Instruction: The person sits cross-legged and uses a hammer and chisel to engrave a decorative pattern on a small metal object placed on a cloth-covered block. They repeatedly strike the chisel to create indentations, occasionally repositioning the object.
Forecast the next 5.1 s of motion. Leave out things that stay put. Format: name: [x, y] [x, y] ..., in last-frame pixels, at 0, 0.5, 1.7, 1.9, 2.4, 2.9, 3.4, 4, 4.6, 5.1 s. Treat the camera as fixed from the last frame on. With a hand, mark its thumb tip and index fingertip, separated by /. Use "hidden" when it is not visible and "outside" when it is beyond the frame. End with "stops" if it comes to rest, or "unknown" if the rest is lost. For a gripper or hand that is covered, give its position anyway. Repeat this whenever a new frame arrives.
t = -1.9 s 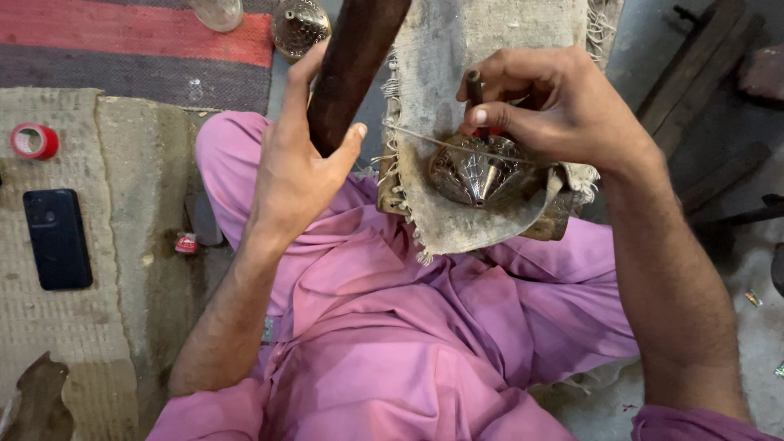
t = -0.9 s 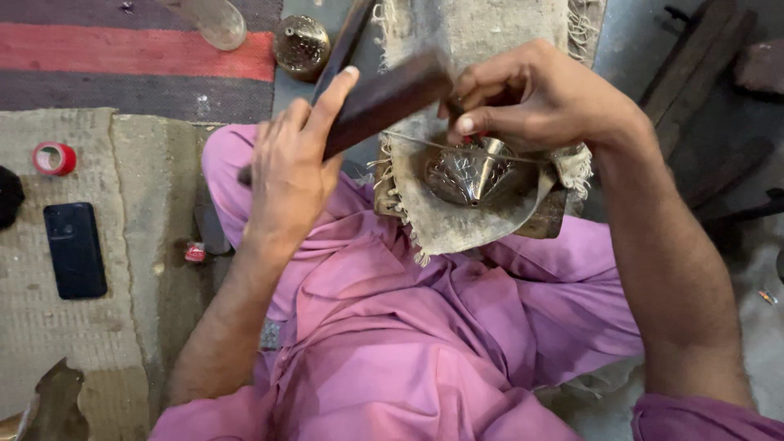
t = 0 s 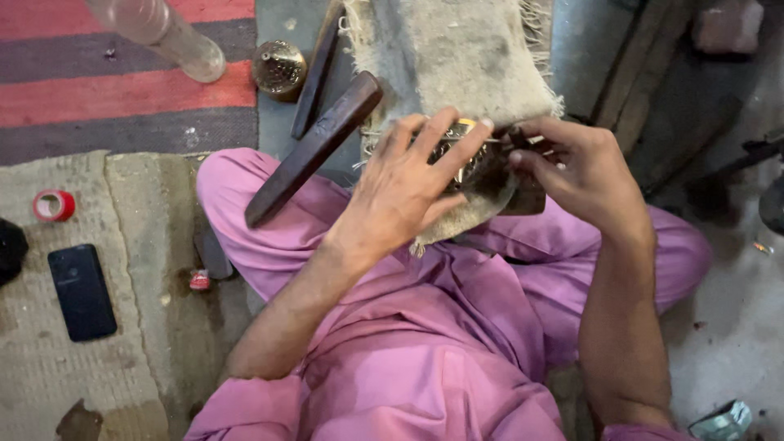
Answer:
dark wooden mallet stick: [314, 149] [314, 149] [326, 207] [327, 195] [326, 181] [302, 173] [317, 164] [317, 153] [305, 154] [297, 164]
small metal chisel: [514, 147] [523, 172] [397, 123] [396, 126] [396, 128] [395, 127] [396, 127] [398, 120] [396, 116] [397, 122]
engraved brass cone: [468, 156] [454, 157] [434, 162] stops
thin beige cord: [488, 138] [463, 163] [428, 150] stops
left hand: [458, 205]/[483, 124] [474, 185]/[432, 136] [357, 229]/[326, 204] [355, 219]/[319, 188] [336, 202]/[295, 153] [325, 196]/[283, 143] [319, 188]/[279, 133] [317, 183]/[283, 121] [331, 178]/[283, 122] [333, 185]/[278, 137]
right hand: [521, 155]/[518, 131] [529, 182]/[518, 161] [404, 143]/[382, 123] [403, 143]/[380, 123] [400, 147]/[384, 131] [401, 147]/[384, 126] [402, 145]/[388, 128] [406, 142]/[391, 127] [407, 122]/[386, 112] [406, 143]/[389, 125]

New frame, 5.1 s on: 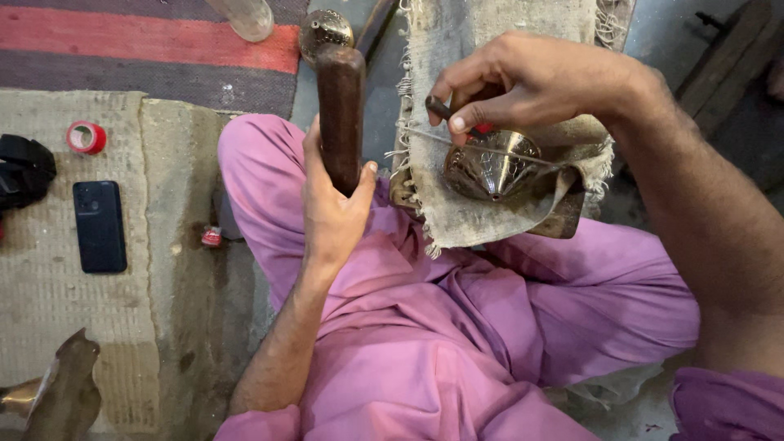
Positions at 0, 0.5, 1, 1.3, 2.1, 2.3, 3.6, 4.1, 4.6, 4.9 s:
dark wooden mallet stick: [342, 141] [328, 138] [351, 144] [359, 134] [359, 107] [357, 110] [361, 102] [350, 90] [331, 96] [342, 110]
small metal chisel: [451, 118] [452, 121] [480, 108] [471, 111] [471, 111] [472, 114] [471, 116] [467, 111] [465, 116] [487, 108]
left hand: [371, 168]/[329, 111] [355, 166]/[329, 106] [369, 176]/[337, 115] [369, 169]/[344, 99] [349, 135]/[346, 65] [350, 129]/[344, 64] [340, 126]/[345, 61] [349, 133]/[337, 55] [345, 125]/[335, 54] [341, 147]/[333, 75]
right hand: [456, 140]/[441, 119] [456, 143]/[439, 115] [482, 121]/[468, 103] [471, 119]/[464, 106] [470, 122]/[461, 106] [469, 124]/[462, 108] [468, 125]/[452, 109] [464, 121]/[448, 106] [465, 127]/[453, 110] [483, 118]/[481, 103]

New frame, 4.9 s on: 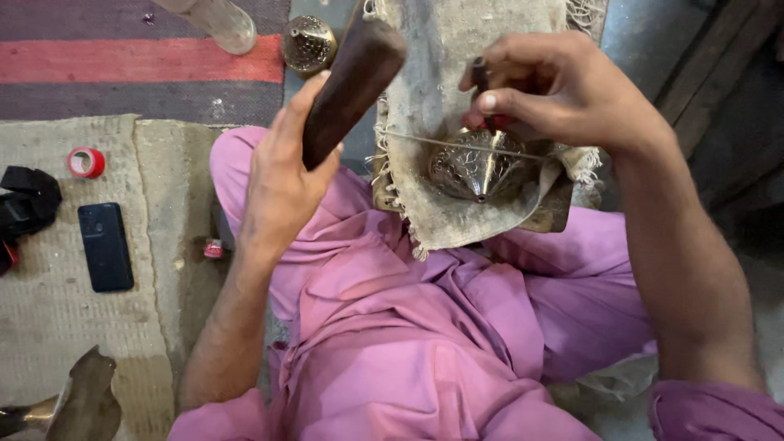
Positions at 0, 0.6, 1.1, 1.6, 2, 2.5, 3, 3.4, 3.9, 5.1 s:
dark wooden mallet stick: [338, 108] [356, 93] [367, 80] [373, 82] [361, 55] [361, 80] [365, 69] [372, 62] [359, 60] [339, 321]
small metal chisel: [484, 94] [481, 102] [480, 99] [480, 99] [480, 101] [479, 100] [479, 97] [476, 86] [473, 94] [650, 87]
left hand: [340, 145]/[326, 73] [346, 137]/[333, 57] [337, 127]/[352, 43] [336, 110]/[354, 35] [348, 101]/[347, 29] [335, 98]/[357, 26] [336, 96]/[349, 26] [360, 109]/[348, 29] [334, 98]/[347, 14] [416, 221]/[423, 156]
right hand: [480, 105]/[478, 90] [476, 114]/[482, 96] [475, 111]/[481, 93] [477, 114]/[481, 101] [479, 112]/[483, 99] [472, 111]/[485, 102] [474, 108]/[481, 98] [474, 95]/[464, 73] [469, 105]/[470, 91] [654, 79]/[660, 72]

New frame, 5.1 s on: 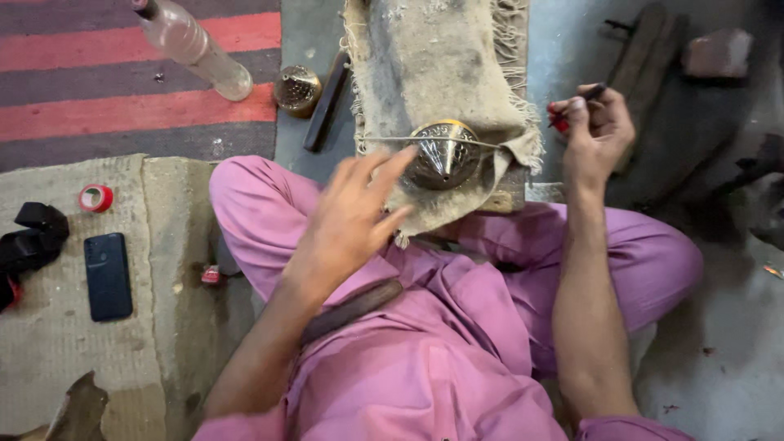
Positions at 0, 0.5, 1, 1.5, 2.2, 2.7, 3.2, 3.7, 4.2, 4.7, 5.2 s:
dark wooden mallet stick: [341, 316] [341, 316] [341, 316] [341, 316] [301, 260] [317, 122] [317, 66] [315, 99] [309, 138] [311, 119] [308, 95]
small metal chisel: [578, 103] [516, 148] [508, 165] [573, 124] [447, 102] [436, 104] [431, 108] [423, 111] [408, 106] [406, 109] [404, 111]
engraved brass cone: [442, 154] [446, 152] [438, 147] [414, 153] stops
thin beige cord: [439, 138] [485, 147] [440, 153] [409, 152] stops
left hand: [402, 214]/[403, 155] [448, 183]/[469, 118] [465, 171]/[412, 105] [354, 249]/[349, 229] [297, 279]/[315, 261] [328, 167]/[312, 130] [325, 123]/[319, 44] [313, 141]/[322, 68] [332, 182]/[306, 130] [326, 163]/[301, 103] [315, 148]/[298, 78]
right hand: [579, 97]/[582, 91] [522, 149]/[518, 132] [508, 169]/[505, 153] [562, 126]/[569, 109] [443, 110]/[445, 97] [433, 114]/[428, 97] [426, 120]/[432, 109] [422, 120]/[423, 109] [406, 113]/[395, 97] [404, 119]/[400, 108] [403, 121]/[397, 104]

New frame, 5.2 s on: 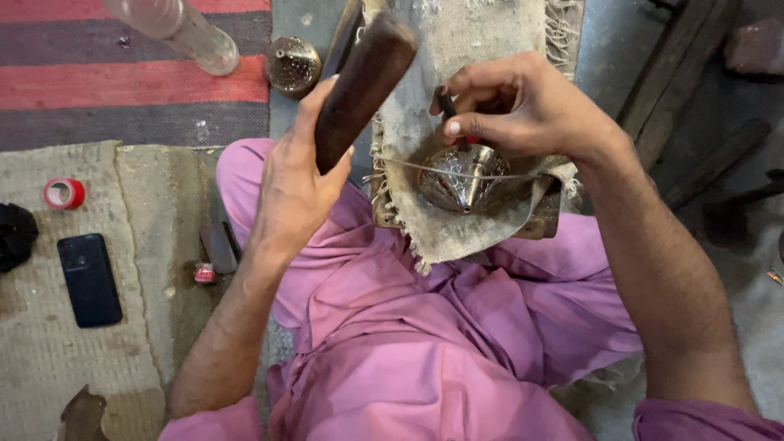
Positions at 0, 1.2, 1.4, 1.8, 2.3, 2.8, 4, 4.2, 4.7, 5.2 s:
dark wooden mallet stick: [352, 108] [351, 93] [356, 93] [354, 80] [356, 108] [322, 131] [353, 374] stops
small metal chisel: [451, 119] [459, 123] [459, 122] [460, 119] [457, 120] [508, 61] [573, 159] [577, 167] [567, 201] hidden
thin beige cord: [458, 174] [458, 174] [458, 174] [458, 174] [458, 174] [458, 174] [458, 174] [458, 174] [470, 161] [465, 159]
left hand: [344, 152]/[334, 78] [345, 135]/[339, 65] [347, 134]/[342, 66] [347, 129]/[341, 56] [353, 144]/[335, 77] [327, 170]/[310, 107] [370, 209]/[376, 188] [355, 134]/[361, 114] [382, 84]/[401, 68] [396, 133]/[414, 105]
right hand: [450, 132]/[442, 109] [457, 136]/[446, 120] [458, 135]/[449, 120] [458, 130]/[461, 124] [454, 131]/[461, 123] [504, 72]/[499, 66] [567, 127]/[562, 139] [555, 136]/[558, 129] [572, 127]/[550, 115] [565, 127]/[531, 128]

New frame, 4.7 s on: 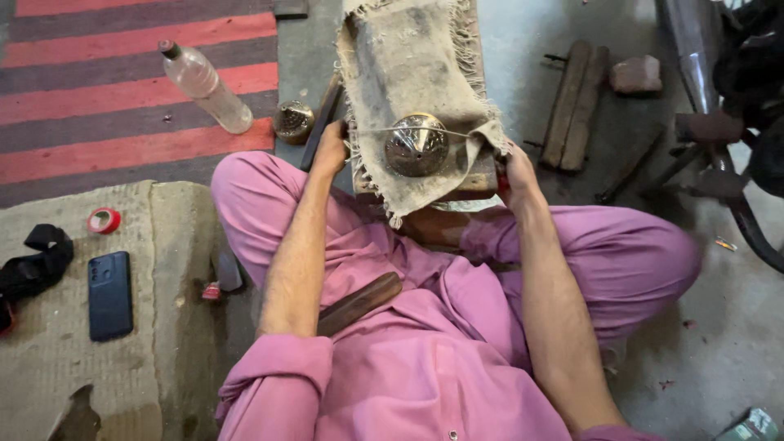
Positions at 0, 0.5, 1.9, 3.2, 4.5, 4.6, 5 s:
thin beige cord: [416, 127] [412, 126] [400, 116] [403, 122] [405, 118] stops
left hand: [359, 113]/[372, 103] [371, 143]/[384, 126] [325, 68]/[326, 71] [335, 115]/[320, 99] [368, 64]/[385, 67] [368, 62]/[384, 64] [374, 59]/[387, 61]
right hand: [491, 116]/[474, 111] [487, 118]/[467, 127] [492, 113]/[480, 94] [472, 92]/[473, 79] [435, 108]/[467, 56] [443, 89]/[465, 58] [433, 91]/[450, 58]

